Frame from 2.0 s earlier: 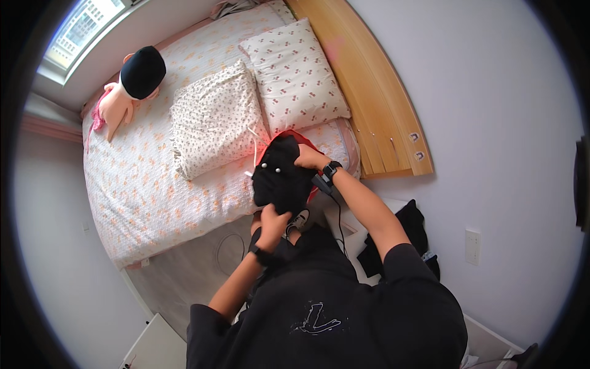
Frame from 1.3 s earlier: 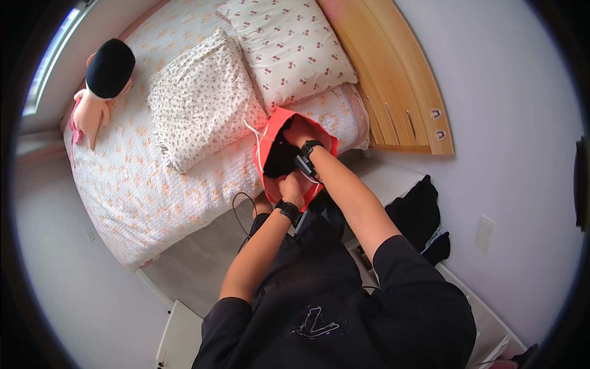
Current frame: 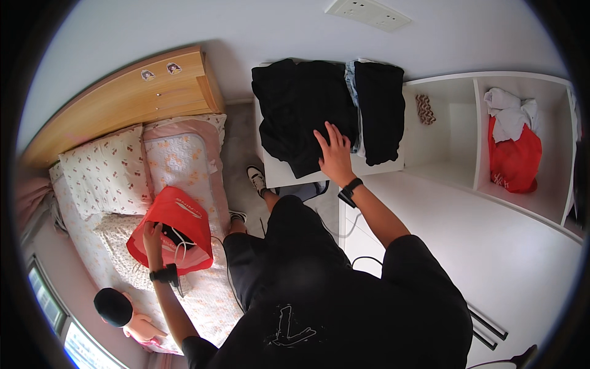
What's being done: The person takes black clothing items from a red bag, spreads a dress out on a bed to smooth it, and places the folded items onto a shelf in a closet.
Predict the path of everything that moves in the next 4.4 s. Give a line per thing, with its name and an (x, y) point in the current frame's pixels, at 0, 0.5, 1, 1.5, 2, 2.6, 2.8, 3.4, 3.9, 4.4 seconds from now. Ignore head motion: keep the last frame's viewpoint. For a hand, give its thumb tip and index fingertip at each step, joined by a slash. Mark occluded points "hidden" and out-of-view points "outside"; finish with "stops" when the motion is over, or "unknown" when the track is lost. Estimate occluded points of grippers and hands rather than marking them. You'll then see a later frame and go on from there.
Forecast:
black short-sleeved collared dress: (302, 113) (303, 113) (302, 109) (333, 133) (297, 154) (277, 155) (323, 136) (294, 119) (302, 130) (385, 237)
left hand: (158, 225)/(156, 220) (282, 218)/(279, 206) (306, 175)/(293, 153) (299, 141)/(315, 118) (231, 128)/(223, 109) (198, 183)/(203, 183) (213, 173)/(214, 166) (273, 137)/(254, 130) (331, 191)/(334, 190) (320, 302)/(294, 307)
right hand: (324, 158)/(317, 133) (313, 133)/(312, 114) (348, 91)/(343, 86) (364, 123)/(354, 113) (358, 160)/(338, 135) (350, 149)/(340, 127) (372, 142)/(381, 110) (300, 154)/(302, 146) (331, 128)/(319, 127) (419, 210)/(402, 199)

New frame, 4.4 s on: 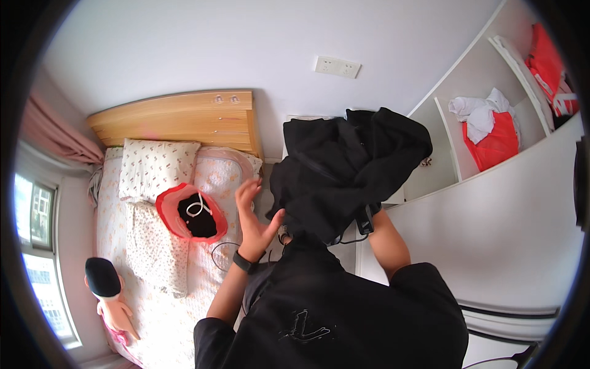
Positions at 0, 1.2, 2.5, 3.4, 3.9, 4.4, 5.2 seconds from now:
black short-sleeved collared dress: (341, 175) outside outside outside outside outside (176, 338)
left hand: (281, 210)/(257, 185) outside outside outside outside outside (153, 346)/(152, 343)
right hand: (371, 162)/(351, 150) (307, 342)/(288, 345) outside outside (153, 358)/(153, 358) (163, 358)/(160, 360) (141, 308)/(141, 304)

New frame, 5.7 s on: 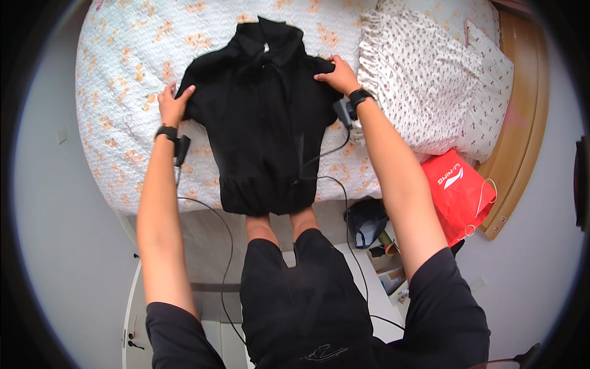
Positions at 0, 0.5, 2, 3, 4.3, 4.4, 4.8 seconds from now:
black short-sleeved collared dress: (263, 125) (264, 128) (264, 135) (273, 144) (271, 172) (267, 171) (268, 183)
left hand: (190, 87)/(172, 83) (171, 102)/(169, 95) (291, 209)/(285, 209) (253, 209)/(246, 208) (211, 238)/(218, 231) (212, 236)/(220, 230) (200, 240)/(198, 241)
right hand: (317, 77)/(328, 58) (338, 86)/(342, 66) (293, 94)/(284, 90) (313, 180)/(316, 175) (328, 232)/(324, 225) (323, 233)/(321, 225) (338, 232)/(340, 228)

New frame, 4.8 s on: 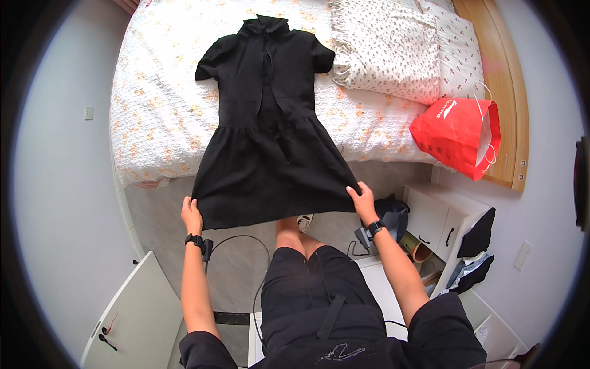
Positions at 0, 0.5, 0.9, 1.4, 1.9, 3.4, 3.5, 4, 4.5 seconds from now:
black short-sleeved collared dress: (269, 127) (271, 134) (271, 131) (275, 103) (278, 93) (275, 76) stops
left hand: (195, 198)/(194, 201) (208, 212)/(210, 211) (183, 171)/(195, 171) (184, 100)/(186, 99) (225, 94)/(235, 78) (206, 64)/(210, 51) (230, 56)/(234, 42) (201, 95)/(208, 87) (207, 119)/(203, 120)
right hand: (348, 188)/(349, 186) (350, 200)/(350, 195) (373, 155)/(369, 143) (364, 68)/(367, 72) (362, 77)/(364, 77) (364, 70)/(349, 56) (351, 83)/(337, 69) (355, 86)/(354, 83) (345, 100)/(350, 102)

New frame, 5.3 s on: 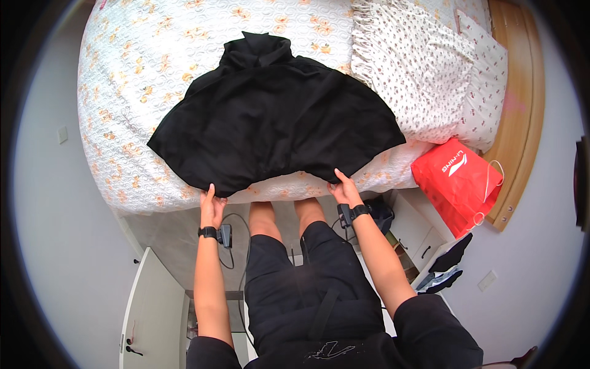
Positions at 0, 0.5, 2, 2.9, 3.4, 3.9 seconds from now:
black short-sleeved collared dress: (272, 120) (272, 142) (325, 18) (459, 141) (429, 256) (332, 314)
left hand: (210, 184)/(212, 181) (214, 206)/(216, 203) unknown
right hand: (337, 172)/(338, 167) (349, 189)/(343, 190) unknown

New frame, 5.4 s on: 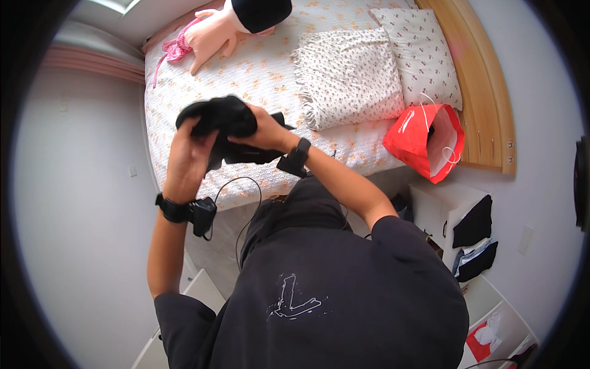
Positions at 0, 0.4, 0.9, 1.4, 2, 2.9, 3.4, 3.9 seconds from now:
red paper shopping bag: (426, 140) (426, 140) (426, 140) (426, 140) (426, 140) (430, 141) (421, 160) (431, 164)
black short-sleeved collared dress: (230, 129) (218, 113) (228, 96) (295, 144) (404, 202) (503, 164) (462, 141) (451, 133)
left hand: (195, 117)/(200, 109) (182, 133)/(177, 121) (215, 131)/(226, 117) (300, 166)/(300, 139) (400, 209)/(403, 196) (441, 156)/(432, 145) (450, 192)/(456, 182) (458, 196)/(460, 186)
right hand: (232, 140)/(227, 115) (228, 75)/(219, 77) (216, 95)/(209, 95) (327, 148)/(304, 139) (413, 227)/(401, 213) (490, 174)/(487, 163) (465, 138)/(469, 134) (460, 132)/(466, 124)

